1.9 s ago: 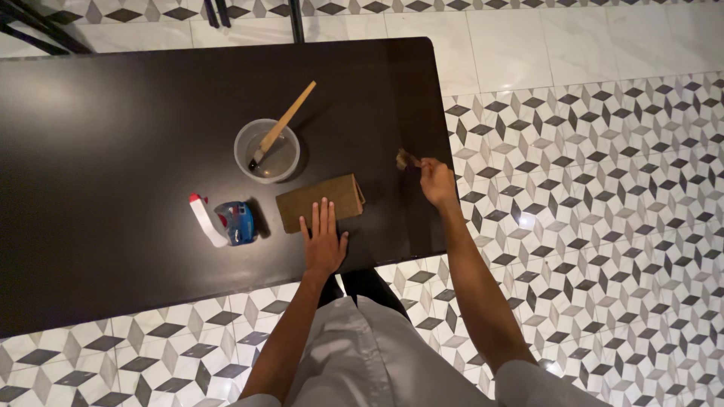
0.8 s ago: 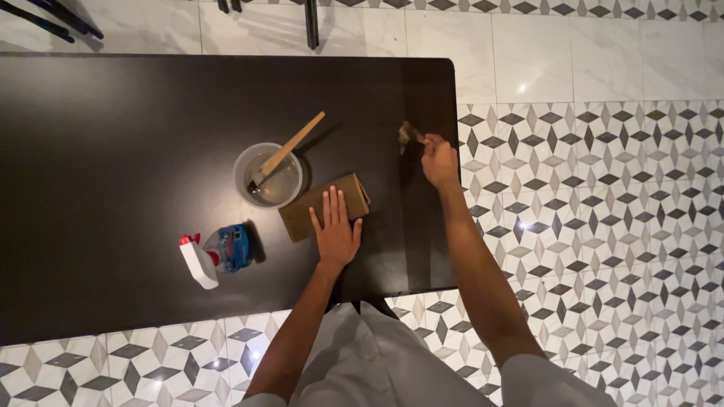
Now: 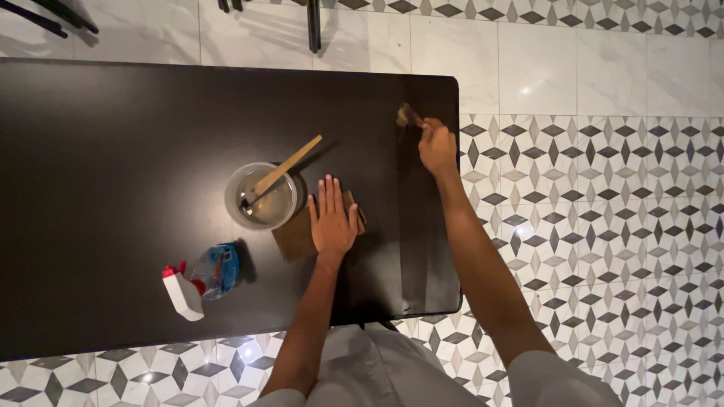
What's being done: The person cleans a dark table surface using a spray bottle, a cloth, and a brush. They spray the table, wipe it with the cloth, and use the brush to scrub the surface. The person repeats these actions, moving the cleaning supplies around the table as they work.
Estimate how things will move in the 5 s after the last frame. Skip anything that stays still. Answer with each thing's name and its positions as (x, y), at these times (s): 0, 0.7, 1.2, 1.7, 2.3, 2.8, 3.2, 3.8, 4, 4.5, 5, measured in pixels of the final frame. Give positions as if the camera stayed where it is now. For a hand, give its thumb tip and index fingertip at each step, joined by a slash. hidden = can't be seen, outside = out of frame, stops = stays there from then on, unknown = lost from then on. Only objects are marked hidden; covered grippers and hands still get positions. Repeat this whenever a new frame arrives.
small brush with orange-tipped handle: (414, 119) (415, 85) (410, 79) (409, 94) (411, 121) (412, 151) (414, 171) (417, 210) (421, 222) (423, 249) (424, 278)
left hand: (353, 204)/(333, 179) (354, 198)/(332, 174) (354, 196)/(331, 174) (353, 195)/(329, 172) (354, 202)/(331, 177) (352, 213)/(334, 186) (351, 223)/(336, 194) (349, 236)/(339, 206) (350, 240)/(340, 210) (350, 244)/(341, 214) (355, 249)/(341, 216)
right hand: (427, 124)/(427, 121) (427, 92)/(427, 87) (418, 98)/(416, 79) (414, 111)/(414, 94) (420, 142)/(416, 123) (420, 171)/(415, 152) (420, 189)/(417, 172) (422, 228)/(421, 211) (425, 242)/(423, 223) (427, 270)/(426, 251) (427, 301)/(427, 279)

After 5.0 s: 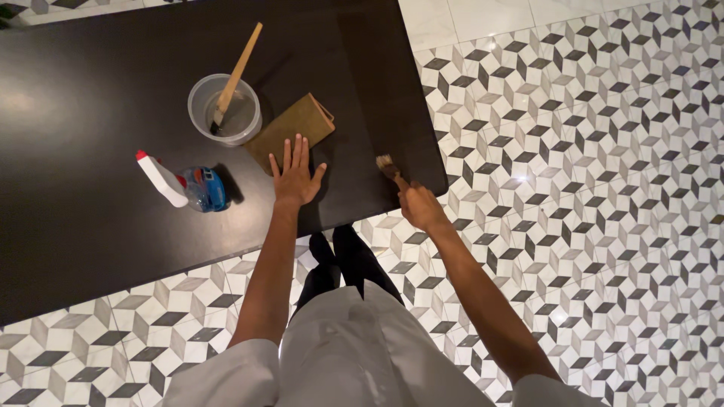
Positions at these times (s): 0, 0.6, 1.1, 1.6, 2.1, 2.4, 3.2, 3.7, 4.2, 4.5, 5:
small brush with orange-tipped handle: (394, 174) (399, 200) (402, 214) (399, 217) (362, 174) (308, 124) (225, 101) (231, 104) (248, 128) stops
folded brown cloth: (290, 132) (290, 132) (290, 132) (290, 132) (290, 132) (290, 132) (290, 132) (290, 132) (292, 126) (293, 131) (299, 165)
left hand: (323, 166)/(303, 139) (323, 164)/(301, 136) (321, 162)/(299, 135) (319, 161)/(298, 132) (315, 159)/(296, 130) (315, 159)/(299, 131) (315, 165)/(308, 140) (312, 161)/(306, 144) (298, 153)/(299, 134) (299, 156)/(295, 137) (304, 175)/(271, 152)
right hand: (402, 194)/(397, 175) (410, 228)/(405, 202) (410, 236)/(407, 212) (404, 242)/(403, 218) (386, 196)/(385, 183) (346, 148)/(341, 138) (259, 109)/(255, 108) (287, 122)/(283, 119) (365, 188)/(356, 184) (394, 212)/(384, 205) (421, 228)/(408, 221)

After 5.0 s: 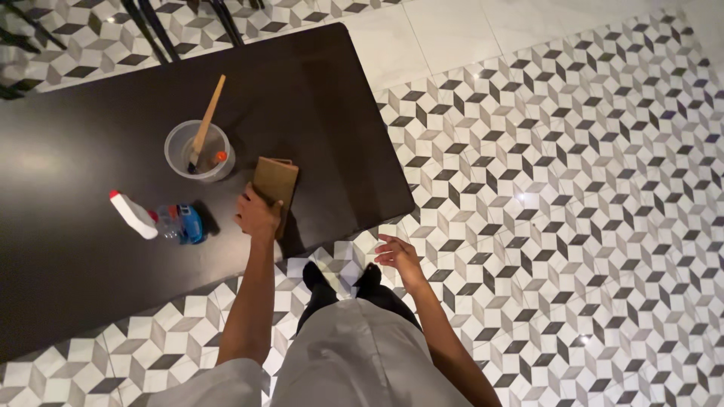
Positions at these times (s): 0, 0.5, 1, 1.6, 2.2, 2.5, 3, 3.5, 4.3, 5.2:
folded brown cloth: (273, 192) (271, 227) (242, 260) (221, 250) (227, 252) (232, 255) (322, 275) (365, 250) (276, 201) (280, 191)
blue spray bottle with white head: (166, 223) (166, 223) (166, 223) (173, 216) (183, 211) (195, 213) (322, 209) (370, 182) (346, 86) (342, 73)
left hand: (281, 203)/(249, 184) (270, 233)/(257, 231) (204, 250)/(213, 258) (196, 227)/(136, 226) (203, 226)/(186, 226) (211, 234)/(201, 242) (323, 237)/(311, 226) (367, 218)/(357, 202) (241, 199)/(246, 206) (247, 195)/(250, 204)
right hand: (392, 242)/(380, 237) (408, 246)/(395, 244) (405, 248)/(392, 246) (360, 242)/(349, 240) (318, 232)/(308, 232) (319, 230)/(308, 227) (308, 226)/(323, 188) (369, 169)/(367, 163) (333, 51)/(336, 59) (319, 44)/(322, 49)

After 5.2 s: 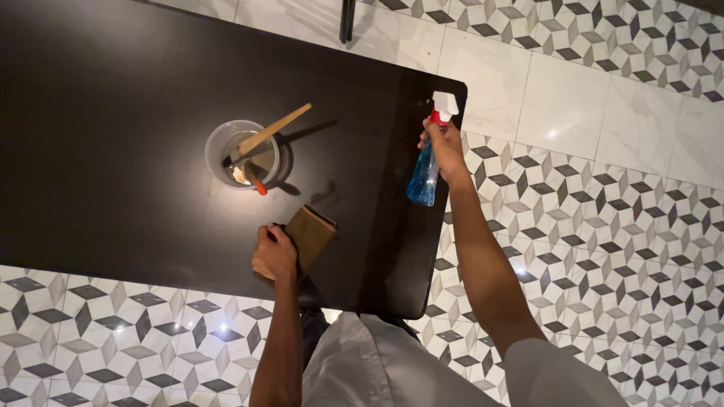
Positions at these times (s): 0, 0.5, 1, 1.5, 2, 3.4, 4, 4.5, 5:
folded brown cloth: (304, 240) (307, 242) (309, 249) (306, 275) (295, 298) (277, 318) (281, 319) (281, 322) (275, 330)
blue spray bottle with white head: (430, 156) (425, 174) (417, 223) (404, 271) (391, 314) (376, 385) (390, 350) (395, 333) (395, 326)
left hand: (271, 224)/(270, 230) (271, 227)/(269, 232) (275, 232)/(274, 235) (288, 260)/(280, 258) (280, 282)/(275, 281) (257, 308)/(262, 304) (256, 308)/(266, 302) (257, 309)/(269, 304) (248, 318)/(263, 314)
right hand: (425, 120)/(425, 122) (420, 141)/(420, 143) (410, 190)/(411, 190) (400, 238)/(402, 235) (386, 284)/(387, 278) (371, 353)/(373, 349) (384, 318)/(384, 312) (388, 301)/(391, 297) (388, 296)/(391, 290)

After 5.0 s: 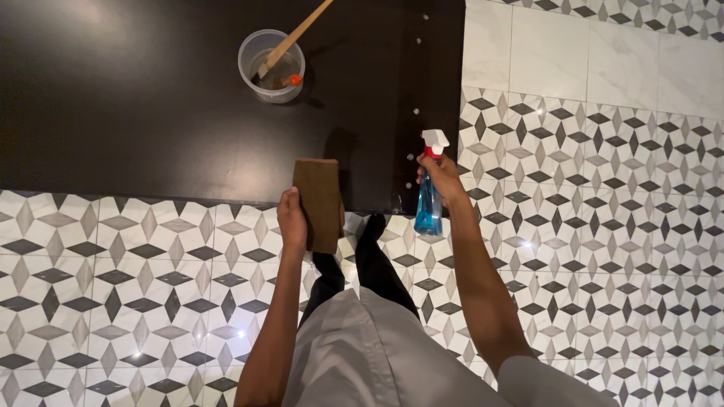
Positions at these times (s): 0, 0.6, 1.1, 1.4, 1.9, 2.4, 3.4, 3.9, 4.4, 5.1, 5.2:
folded brown cloth: (318, 205) (304, 209) (286, 232) (268, 244) (269, 253) (310, 237) (404, 200) (400, 189) (401, 186) stops
blue spray bottle with white head: (430, 185) (423, 180) (341, 156) (299, 147) (279, 148) (257, 148) stops
left hand: (293, 189)/(305, 193) (277, 195)/(291, 197) (270, 215)/(275, 210) (247, 231)/(253, 224) (248, 240)/(253, 235) (300, 222)/(298, 214) (404, 213)/(382, 184) (401, 207)/(382, 181) (410, 206)/(402, 175) (409, 198)/(406, 167) (409, 198)/(404, 165)
right hand: (419, 158)/(421, 158) (415, 155)/(414, 144) (329, 153)/(334, 129) (282, 150)/(285, 124) (260, 156)/(264, 133) (329, 194)/(332, 188) (412, 196)/(423, 178) (409, 191)/(419, 167) (398, 190)/(402, 169) (391, 188)/(402, 164) (391, 186)/(402, 161)

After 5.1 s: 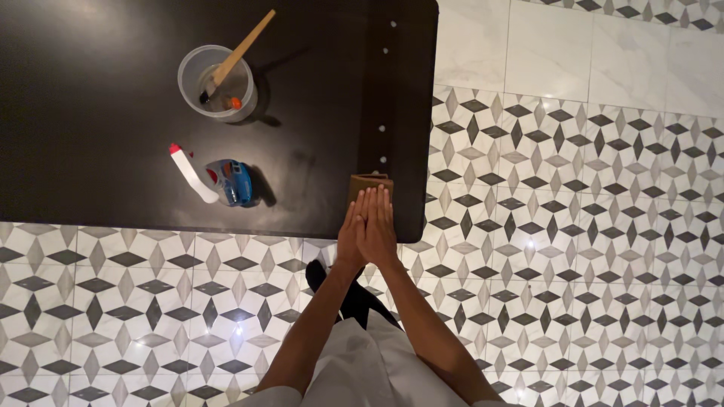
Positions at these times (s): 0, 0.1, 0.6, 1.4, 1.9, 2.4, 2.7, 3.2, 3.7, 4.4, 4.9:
folded brown cloth: (370, 210) (369, 208) (367, 191) (369, 159) (372, 134) (374, 102) (375, 77) (375, 35) (374, 13) stops
left hand: (381, 226)/(374, 195) (380, 225)/(373, 192) (380, 208)/(373, 175) (384, 178)/(377, 141) (388, 149)/(379, 112) (389, 121)/(382, 81) (386, 96)/(381, 58) (390, 53)/(381, 12) (389, 34)/outside (394, 14)/outside (393, 21)/outside
right hand: (361, 215)/(373, 189) (361, 213)/(373, 186) (358, 196)/(371, 168) (356, 159)/(374, 132) (359, 133)/(378, 106) (363, 98)/(380, 71) (363, 73)/(381, 45) (364, 32)/(382, 3) (364, 8)/outside outside outside

